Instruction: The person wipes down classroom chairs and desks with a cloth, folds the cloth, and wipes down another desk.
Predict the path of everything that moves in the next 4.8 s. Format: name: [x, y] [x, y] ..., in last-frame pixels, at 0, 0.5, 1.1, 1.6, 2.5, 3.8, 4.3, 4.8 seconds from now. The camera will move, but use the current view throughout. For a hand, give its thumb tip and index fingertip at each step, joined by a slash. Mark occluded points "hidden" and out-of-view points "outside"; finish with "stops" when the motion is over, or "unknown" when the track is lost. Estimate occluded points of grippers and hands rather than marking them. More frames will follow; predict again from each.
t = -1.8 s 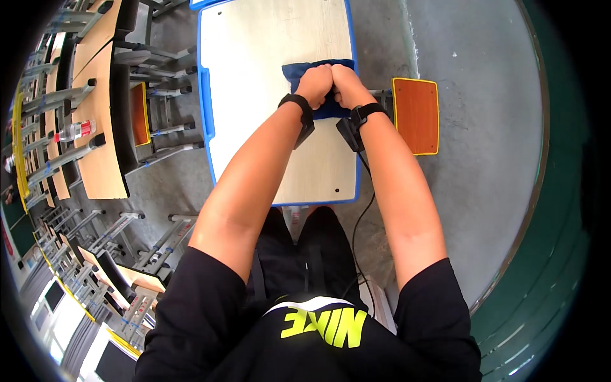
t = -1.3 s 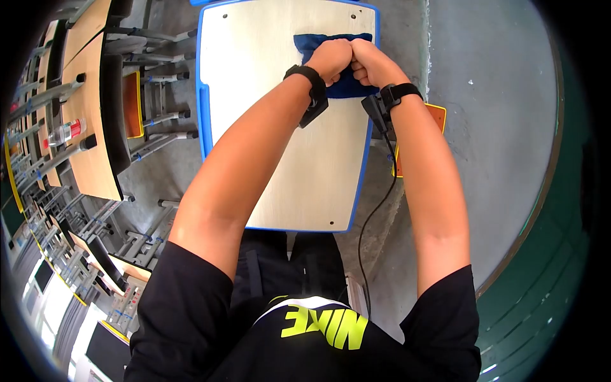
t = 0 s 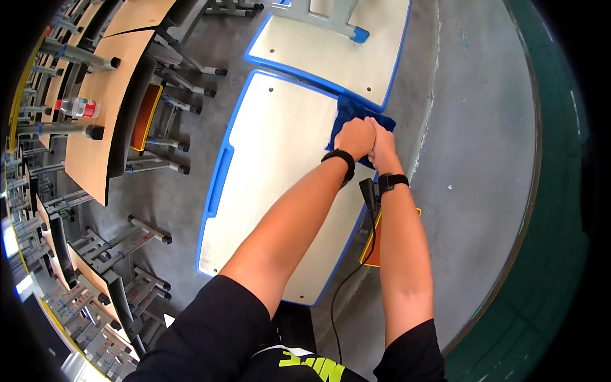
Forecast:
dark blue cloth: [361, 132] [307, 153] [258, 127] [264, 108] [272, 95] stops
left hand: [368, 117]/[364, 135] [308, 140]/[306, 156] [258, 102]/[257, 119] [265, 82]/[262, 105] [274, 67]/[274, 85] [270, 58]/[271, 79] [270, 59]/[270, 81] [269, 64]/[269, 86]
right hand: [373, 116]/[370, 133] [316, 134]/[319, 156] [264, 105]/[263, 122] [268, 86]/[268, 101] [280, 69]/[279, 79] [278, 68]/[278, 79] stops

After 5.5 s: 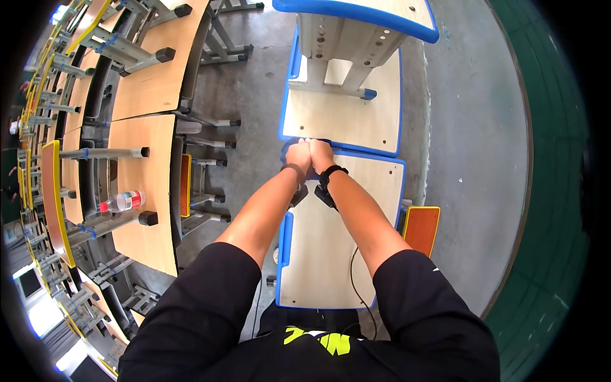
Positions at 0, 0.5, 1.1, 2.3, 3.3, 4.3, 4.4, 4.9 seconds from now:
dark blue cloth: [307, 159] [307, 157] [307, 159] [308, 161] [318, 213] [332, 270] [330, 277] [334, 314]
left hand: [301, 138]/[305, 151] [300, 135]/[305, 150] [302, 141]/[306, 153] [303, 143]/[303, 157] [317, 209]/[316, 216] [324, 287]/[318, 280] [327, 292]/[319, 284] [331, 337]/[332, 330]
right hand: [307, 139]/[308, 149] [306, 138]/[307, 146] [307, 138]/[307, 147] [307, 139]/[306, 153] [317, 205]/[320, 212] [341, 270]/[344, 268] [337, 277]/[339, 274] [349, 297]/[343, 298]

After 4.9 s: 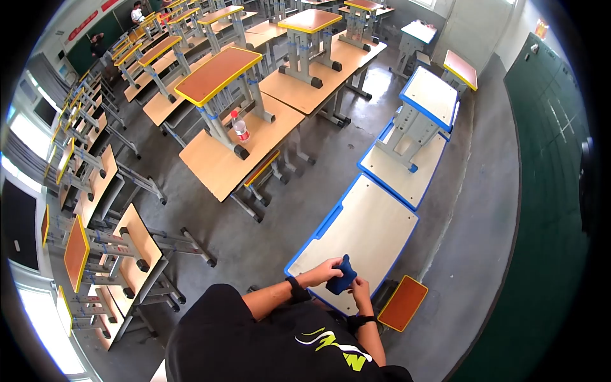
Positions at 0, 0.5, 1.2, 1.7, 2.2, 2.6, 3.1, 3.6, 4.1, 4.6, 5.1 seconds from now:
dark blue cloth: [342, 276] [359, 284] [406, 309] [395, 308] [380, 319] [380, 323] [385, 318] [403, 304] [432, 254] [468, 211] [484, 202]
left hand: [342, 275]/[345, 271] [362, 282]/[372, 273] [410, 308]/[408, 299] [386, 304]/[385, 296] [365, 320]/[363, 309] [364, 328]/[362, 317] [363, 319]/[362, 313] [380, 304]/[380, 299] [414, 255]/[410, 245] [455, 206]/[451, 200] [469, 197]/[468, 192]
right hand: [351, 280]/[346, 280] [362, 280]/[359, 279] [410, 303]/[405, 303] [407, 303]/[397, 298] [398, 304]/[381, 301] [399, 305]/[384, 303] [404, 299]/[386, 299] [417, 287]/[404, 288] [442, 240]/[426, 243] [473, 199]/[463, 202] [491, 190]/[481, 190]

